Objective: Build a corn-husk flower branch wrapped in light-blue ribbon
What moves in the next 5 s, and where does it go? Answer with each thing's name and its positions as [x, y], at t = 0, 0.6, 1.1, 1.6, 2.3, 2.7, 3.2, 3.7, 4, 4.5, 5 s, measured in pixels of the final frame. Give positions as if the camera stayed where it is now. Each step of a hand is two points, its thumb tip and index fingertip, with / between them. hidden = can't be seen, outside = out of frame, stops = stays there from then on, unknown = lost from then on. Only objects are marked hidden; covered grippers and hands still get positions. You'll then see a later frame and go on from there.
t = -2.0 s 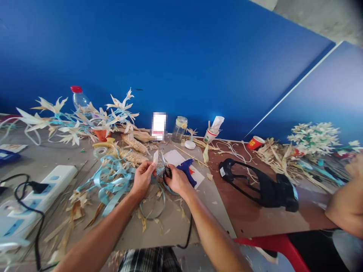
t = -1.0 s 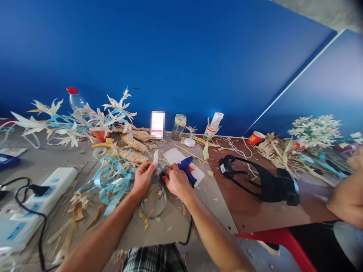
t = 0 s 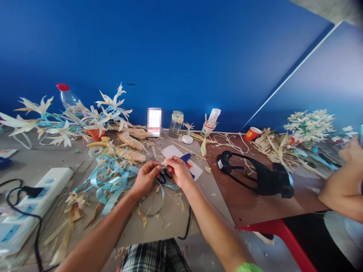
pale corn-husk petal: [164, 162] [163, 163] [163, 163] [163, 163] [162, 164] [161, 164] [171, 160] [173, 157] stops
left hand: [162, 166]/[161, 168] [163, 166]/[160, 169] [162, 166]/[161, 168] [162, 166]/[159, 168] [163, 167]/[160, 169] [161, 166]/[159, 169] [147, 158]/[147, 164] [148, 160]/[151, 162] [148, 166]/[153, 161] [154, 168]/[155, 167] [152, 165]/[154, 162]
right hand: [166, 160]/[170, 165] [163, 162]/[167, 166] [162, 163]/[165, 167] [165, 159]/[165, 163] [165, 159]/[164, 163] [162, 163]/[162, 166] [171, 157]/[173, 162] [174, 155]/[177, 160] stops

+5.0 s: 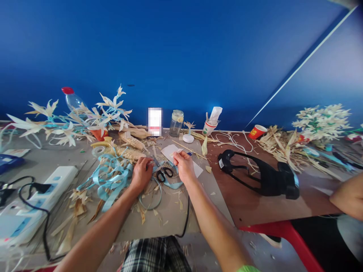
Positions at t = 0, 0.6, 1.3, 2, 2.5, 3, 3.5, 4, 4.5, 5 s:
pale corn-husk petal: [174, 155] [175, 155] [176, 154] [167, 159] [164, 161] [162, 162] stops
left hand: [152, 163]/[154, 161] [157, 158]/[158, 157] [153, 147]/[152, 148] [158, 166]/[158, 167] [154, 164]/[152, 165] [155, 164]/[153, 165] [151, 164]/[157, 167] [160, 171]/[161, 171] [158, 169]/[158, 170] [160, 169]/[160, 168]
right hand: [174, 152]/[176, 159] [175, 152]/[177, 159] [175, 152]/[177, 156] [168, 156]/[171, 162] [165, 158]/[168, 163] [161, 163]/[162, 164] stops

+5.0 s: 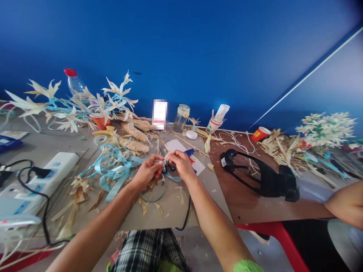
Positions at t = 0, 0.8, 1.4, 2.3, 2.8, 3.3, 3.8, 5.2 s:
blue hot glue gun: [189, 154] [189, 154] [189, 154] [189, 154] [189, 154] [185, 157] [185, 157] [167, 159]
pale corn-husk petal: [167, 157] [166, 157] [163, 152] [144, 141] [147, 141] [147, 142] [143, 142] [143, 142]
left hand: [165, 162]/[164, 161] [164, 160]/[164, 162] [160, 157]/[159, 158] [144, 149]/[142, 148] [147, 149]/[144, 148] [145, 149]/[144, 148] [141, 149]/[141, 149] [141, 150]/[142, 150]
right hand: [168, 155]/[169, 158] [166, 156]/[167, 160] [173, 149]/[168, 153] [172, 154]/[170, 155] [172, 155]/[174, 152] [182, 158]/[189, 154] [183, 167]/[188, 162] [157, 165]/[157, 156]

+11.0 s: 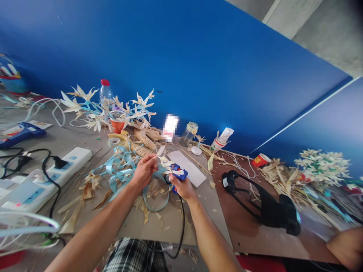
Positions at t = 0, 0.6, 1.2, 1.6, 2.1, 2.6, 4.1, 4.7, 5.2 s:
blue hot glue gun: [179, 172] [186, 164] stops
pale corn-husk petal: [161, 151] [160, 151] [166, 154] [173, 162] [175, 163] [178, 164] [177, 162] [173, 167] [171, 164]
left hand: [158, 157]/[157, 157] [158, 157]/[157, 157] [163, 160]/[162, 160] [169, 166]/[169, 166] [171, 168]/[171, 170] [173, 170]/[172, 174] [176, 171]/[173, 176] [171, 169]/[171, 172] [170, 167]/[167, 171]
right hand: [170, 175]/[171, 180] [182, 168]/[188, 167] [181, 167]/[177, 165] [172, 166]/[171, 166] [172, 167]/[172, 168] [175, 167]/[174, 168] [173, 166]/[175, 171] [170, 169]/[170, 162] [182, 164]/[176, 166]

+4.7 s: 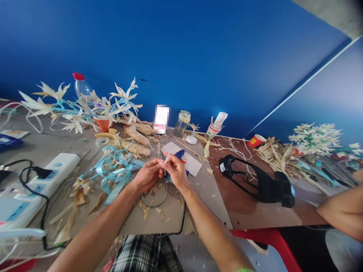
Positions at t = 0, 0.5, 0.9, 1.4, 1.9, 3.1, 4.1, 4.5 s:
pale corn-husk petal: [166, 161] [163, 158] [170, 160] [169, 160] [168, 163] [169, 163] [158, 148] [141, 144]
left hand: [164, 163]/[165, 166] [163, 161]/[161, 166] [167, 164]/[168, 167] [167, 165]/[167, 168] [168, 165]/[168, 168] [170, 166]/[168, 168] [158, 158]/[156, 157] [148, 152]/[144, 152]
right hand: [163, 164]/[163, 156] [174, 157]/[170, 159] [172, 158]/[173, 162] [174, 157]/[172, 162] [172, 158]/[173, 164] [172, 157]/[173, 163] [175, 159]/[174, 156] [170, 159]/[170, 161]

